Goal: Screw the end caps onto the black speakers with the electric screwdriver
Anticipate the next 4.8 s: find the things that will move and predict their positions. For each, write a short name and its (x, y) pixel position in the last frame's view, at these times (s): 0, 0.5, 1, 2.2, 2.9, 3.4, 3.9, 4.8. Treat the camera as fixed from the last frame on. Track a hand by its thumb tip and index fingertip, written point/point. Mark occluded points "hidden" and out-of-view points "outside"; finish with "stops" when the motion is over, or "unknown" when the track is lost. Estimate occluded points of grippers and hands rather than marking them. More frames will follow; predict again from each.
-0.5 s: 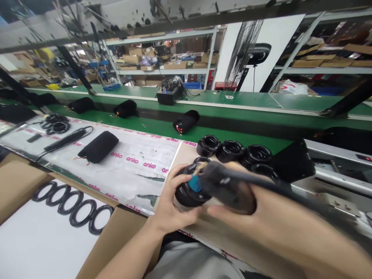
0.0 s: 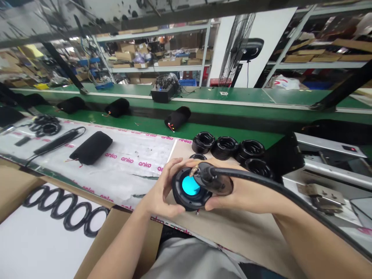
black cylindrical speaker: (191, 188) (189, 192) (201, 193) (197, 198) (201, 195) (246, 201) (285, 209) (280, 208)
black electric screwdriver: (214, 180) (211, 188) (231, 184) (221, 194) (262, 187) outside outside hidden
black ring end cap: (191, 186) (191, 189) (201, 192) (200, 196) (197, 193) (226, 196) (256, 202) (260, 203)
left hand: (190, 218)/(181, 162) (206, 215)/(174, 167) (206, 229)/(191, 162) (216, 247)/(193, 164) (218, 216)/(198, 170) (261, 222)/(235, 171) (308, 238)/(277, 180) (304, 237)/(277, 183)
right hand: (201, 208)/(190, 173) (197, 207)/(199, 178) (210, 212)/(202, 175) (206, 211)/(199, 177) (236, 198)/(233, 169) unknown

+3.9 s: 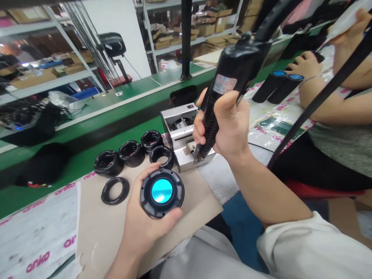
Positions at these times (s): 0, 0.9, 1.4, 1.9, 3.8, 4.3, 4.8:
black cylindrical speaker: (162, 194) (172, 186) (177, 184) (171, 186) (178, 171) (171, 174) (174, 173)
black ring end cap: (162, 191) (163, 191) (165, 191) (163, 190) (162, 189) (151, 198) (163, 188)
left hand: (183, 203)/(157, 167) (183, 202)/(158, 169) (184, 204)/(158, 170) (184, 203)/(157, 168) (184, 205)/(158, 167) (183, 205)/(167, 173) (182, 204)/(158, 167)

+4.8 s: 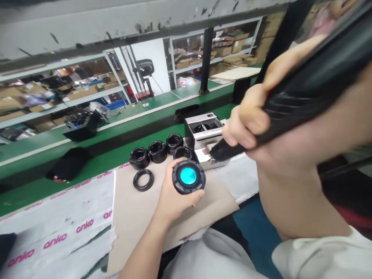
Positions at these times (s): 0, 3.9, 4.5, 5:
black cylindrical speaker: (188, 178) (226, 97) stops
black cylindrical speaker: (187, 113) hidden (90, 141) (124, 219)
black electric screwdriver: (296, 97) hidden hidden (163, 145)

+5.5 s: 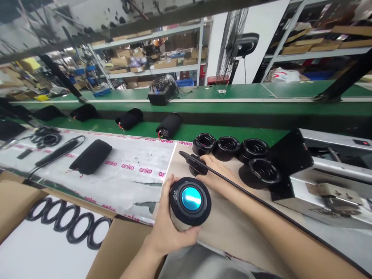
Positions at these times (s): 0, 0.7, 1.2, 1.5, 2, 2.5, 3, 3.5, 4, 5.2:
black cylindrical speaker: (190, 203) (183, 200) (192, 196) (208, 194) (209, 192) (218, 201) (218, 202) (219, 202) stops
black electric screwdriver: (196, 164) (224, 193) (239, 189) (254, 192) (249, 187) (280, 196) (275, 188) (313, 182) (259, 206) (256, 209)
black ring end cap: (196, 168) (197, 177) (207, 195) (226, 201) (234, 204) (237, 205) (218, 200) (244, 179) (220, 202) (220, 203)
left hand: (197, 224)/(170, 176) (198, 211)/(166, 181) (203, 225)/(186, 172) (213, 225)/(210, 169) (229, 222)/(204, 170) (234, 239)/(206, 170) (230, 241)/(205, 169) (228, 244)/(218, 174) (232, 244)/(213, 172) (231, 248)/(218, 175)
right hand: (196, 174)/(198, 162) (193, 190)/(201, 174) (217, 228)/(210, 173) (242, 228)/(217, 174) (234, 200)/(224, 177) (242, 195)/(246, 184) (245, 218)/(232, 168) (252, 209)/(253, 160) (227, 228)/(225, 182) (228, 223)/(223, 182)

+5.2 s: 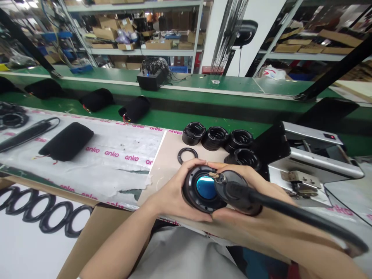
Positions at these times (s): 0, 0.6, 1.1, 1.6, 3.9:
black cylindrical speaker: (205, 190) (205, 189) (205, 189) (269, 197) (265, 194)
black electric screwdriver: (238, 193) (239, 187) (346, 189) hidden hidden
black ring end cap: (205, 188) (206, 187) (206, 187) (270, 195) (266, 193)
left hand: (211, 227)/(205, 161) (221, 252)/(205, 158) (221, 214)/(204, 166) (293, 225)/(270, 170) (291, 225)/(266, 171)

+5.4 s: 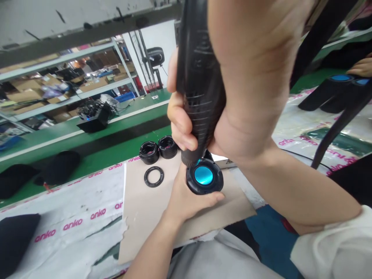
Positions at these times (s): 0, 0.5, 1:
left hand: (224, 192)/(202, 165) (228, 192)/(201, 159) (225, 196)/(192, 157)

